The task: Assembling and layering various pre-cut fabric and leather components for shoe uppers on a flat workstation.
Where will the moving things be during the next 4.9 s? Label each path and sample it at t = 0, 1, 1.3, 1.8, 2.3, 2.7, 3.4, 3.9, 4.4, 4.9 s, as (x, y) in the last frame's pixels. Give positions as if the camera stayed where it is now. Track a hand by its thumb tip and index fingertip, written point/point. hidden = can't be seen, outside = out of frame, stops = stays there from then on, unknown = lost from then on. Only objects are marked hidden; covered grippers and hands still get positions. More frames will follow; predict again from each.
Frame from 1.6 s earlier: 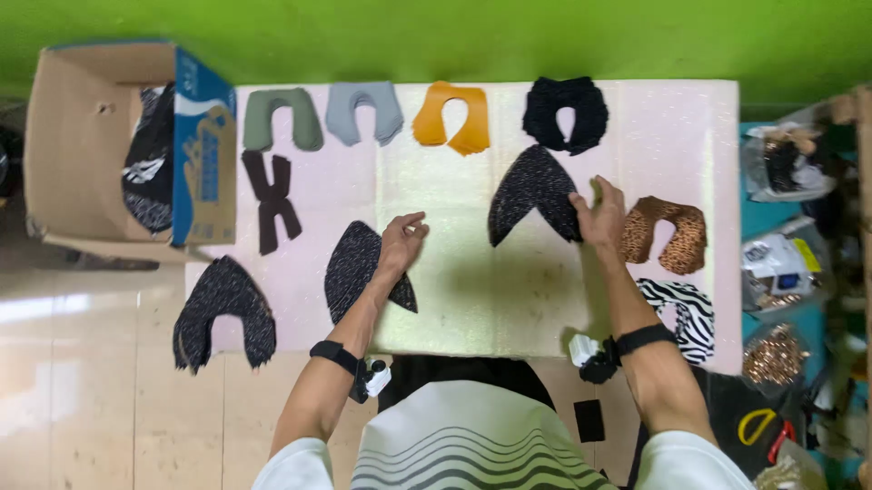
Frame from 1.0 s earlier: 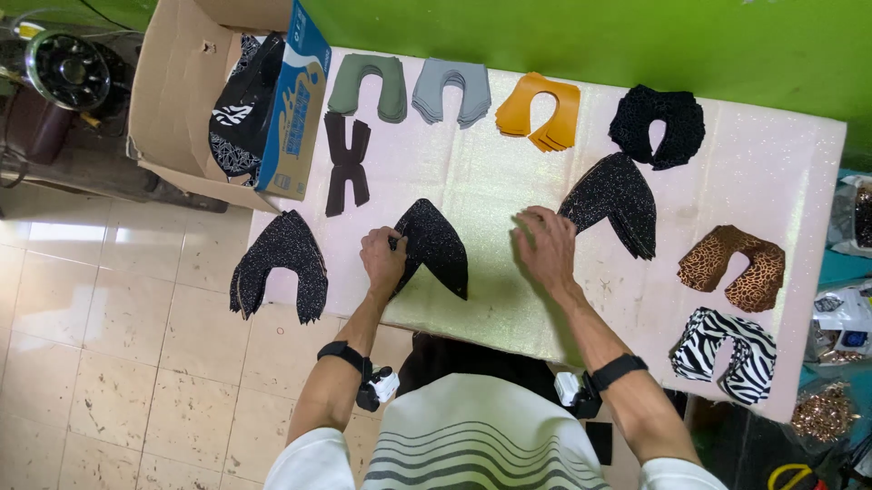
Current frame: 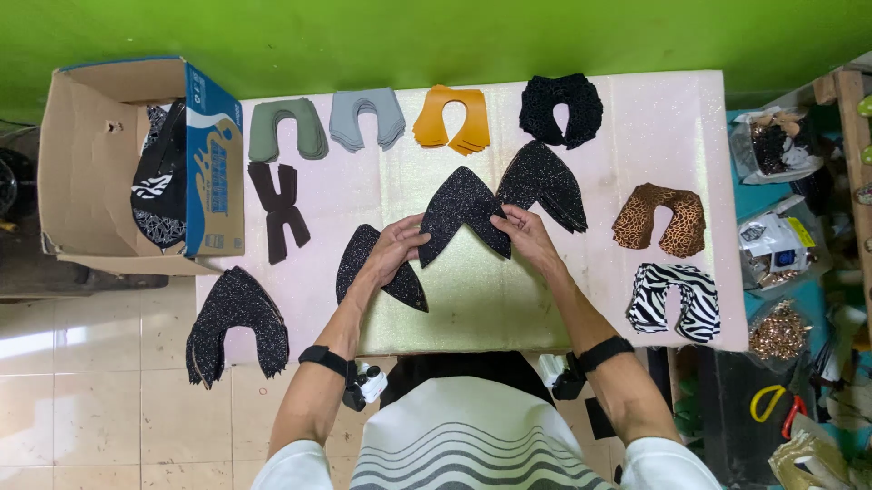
black glitter V-shaped shoe upper: (463, 206) (540, 182) stops
black glitter V-shaped shoe upper: (362, 253) (362, 253) (369, 258) (366, 247) (433, 218) (505, 209) (575, 168) (553, 231) (509, 279) (509, 283)
left hand: (429, 238)/(428, 216) (475, 218)/(470, 206) (361, 264)/(338, 249) (348, 253)/(343, 249) (420, 251)/(418, 234) (462, 237)/(462, 240) (506, 225)/(504, 213) (479, 222)/(487, 217) (464, 272)/(466, 255) (475, 276)/(481, 271)
right hand: (494, 220)/(493, 209) (571, 200)/(592, 184) (522, 196)/(528, 187) (416, 244)/(421, 233) (462, 227)/(463, 231) (519, 221)/(521, 209) (582, 207)/(592, 185) (567, 230)/(565, 232) (481, 290)/(485, 275) (482, 286)/(487, 278)

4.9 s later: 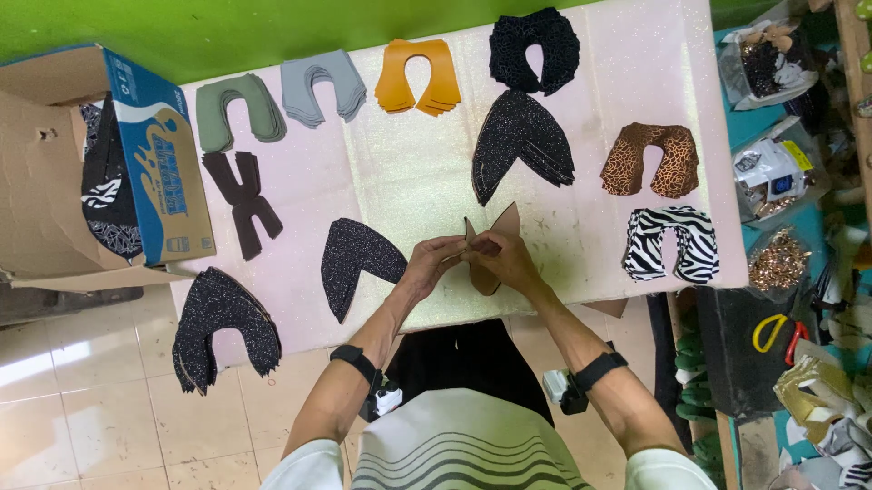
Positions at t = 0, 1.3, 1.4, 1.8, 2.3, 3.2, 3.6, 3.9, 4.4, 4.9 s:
black glitter V-shaped shoe upper: (488, 253) (463, 272) stops
left hand: (459, 246)/(465, 240) (479, 242)/(483, 228) (481, 240)/(482, 224) (478, 274)/(478, 251) (474, 258)/(484, 246) (494, 256)/(483, 252) (493, 256)/(481, 256) (489, 255)/(483, 251) (483, 264)/(473, 249) (478, 264)/(465, 248)
right hand: (465, 257)/(470, 247) (498, 265)/(488, 237) (498, 265)/(496, 246) (500, 254)/(508, 249) (497, 263)/(485, 254) (502, 250)/(513, 247) (507, 258)/(515, 254) (505, 253)/(515, 252) (506, 251)/(521, 239) (498, 249)/(501, 245)

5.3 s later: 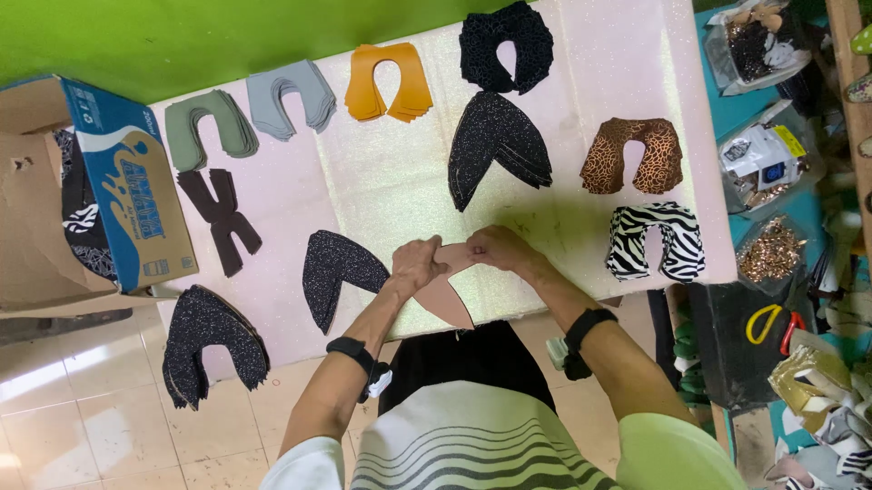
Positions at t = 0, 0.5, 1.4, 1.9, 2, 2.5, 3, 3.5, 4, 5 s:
left hand: (450, 271)/(437, 251) (442, 274)/(433, 251) (428, 293)/(431, 280) (423, 300)/(432, 281) (423, 299)/(430, 282) (419, 300)/(417, 281) (416, 300)/(415, 280) (416, 301)/(417, 280) (418, 303)/(409, 266) (432, 253)/(425, 260)
right hand: (471, 262)/(478, 257) (460, 269)/(465, 262) (445, 275)/(455, 267) (479, 246)/(486, 244) (454, 265)/(459, 262) (437, 272)/(437, 265) (428, 243)/(433, 239) (436, 239)/(445, 236) (424, 247)/(432, 246) (449, 263)/(459, 256)

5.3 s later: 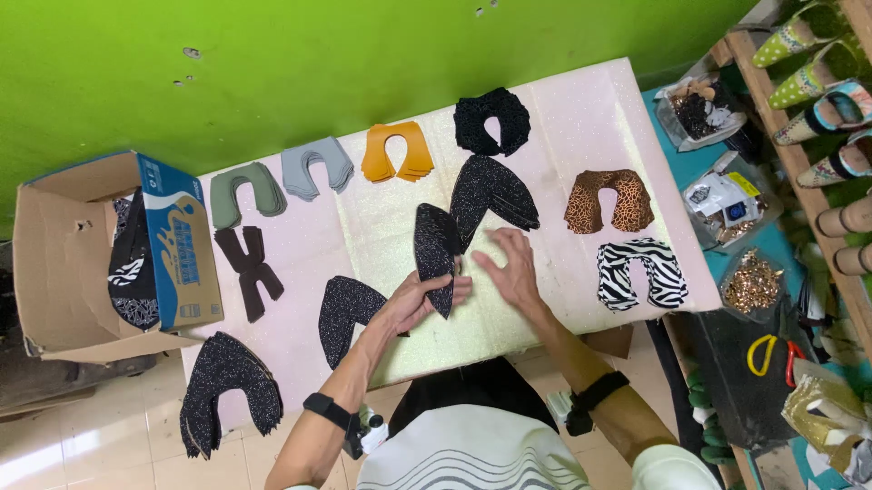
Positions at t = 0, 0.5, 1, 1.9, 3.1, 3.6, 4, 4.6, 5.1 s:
black glitter V-shaped shoe upper: (436, 252) (489, 202) (489, 188) (468, 194) (468, 194) (468, 194) hidden hidden hidden
black glitter V-shaped shoe upper: (346, 306) (346, 306) (346, 306) (346, 306) (329, 316) (371, 278) (463, 209) (485, 197) (479, 193)
left hand: (446, 272)/(458, 262) (465, 233)/(466, 228) (468, 197)/(460, 192) (448, 241)/(412, 213) (296, 345)/(300, 329) (331, 310)/(336, 292) (420, 254)/(423, 236) (462, 215)/(458, 202) (473, 222)/(440, 205)
right hand: (474, 257)/(485, 237) (514, 221)/(512, 213) (511, 185)/(519, 169) (467, 219)/(473, 191) (337, 329)/(348, 293) (390, 291)/(391, 278) (483, 231)/(484, 219) (520, 191)/(520, 182) (497, 219)/(509, 174)

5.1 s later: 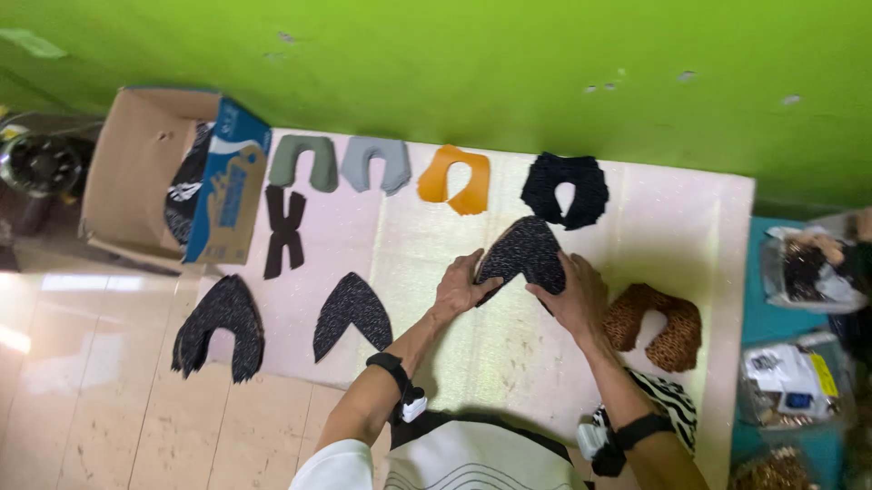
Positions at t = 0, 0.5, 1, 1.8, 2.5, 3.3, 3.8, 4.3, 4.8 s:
black glitter V-shaped shoe upper: (525, 252) (499, 260) stops
black glitter V-shaped shoe upper with tan backing: (353, 305) (344, 302) (329, 305) (321, 322) (316, 333) (320, 346) (339, 340) (341, 341) (355, 340)
left hand: (501, 285)/(479, 251) (328, 318)/(306, 299) (303, 329)/(309, 325) (276, 328)/(274, 294) (287, 336)/(303, 315) (302, 324)/(310, 329) (301, 310)/(310, 308) (315, 323)/(329, 322) (327, 338)/(339, 328)
right hand: (525, 294)/(559, 255) (418, 299)/(429, 280) (313, 343)/(327, 328) (326, 336)/(325, 317) (294, 349)/(279, 320) (298, 362)/(297, 349) (326, 392)/(330, 390) (335, 371)/(326, 339) (368, 355)/(382, 349)

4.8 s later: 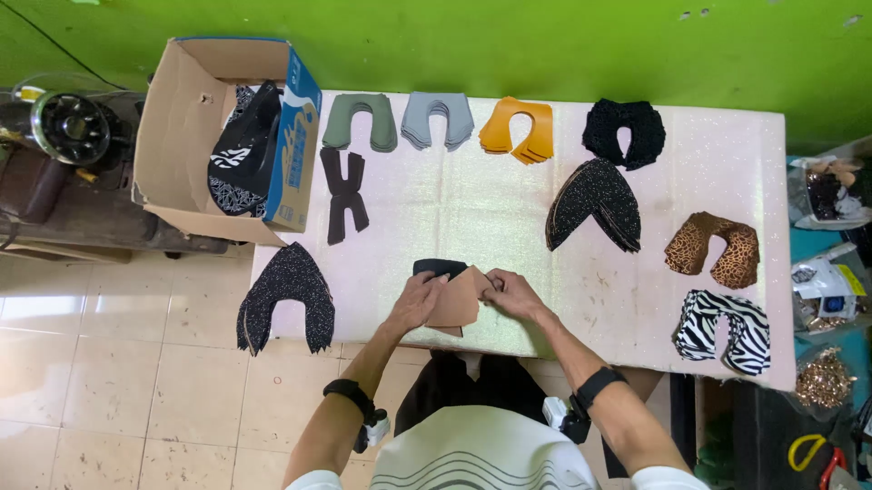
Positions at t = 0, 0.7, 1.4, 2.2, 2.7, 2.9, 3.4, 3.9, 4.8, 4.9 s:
left hand: (444, 282)/(443, 276) (464, 294)/(465, 283) (464, 324)/(469, 307) (483, 298)/(478, 285) (486, 295)/(477, 287) (483, 289)/(477, 285) (487, 289)/(479, 286) (467, 288)/(460, 281) stops
right hand: (482, 296)/(488, 291) (493, 299)/(489, 270) (484, 319)/(484, 285) (502, 299)/(505, 296) (498, 300)/(501, 296) (494, 297)/(503, 295) (496, 302)/(512, 295) (500, 292)/(496, 288) (483, 303)/(490, 296) (483, 301)/(486, 291)

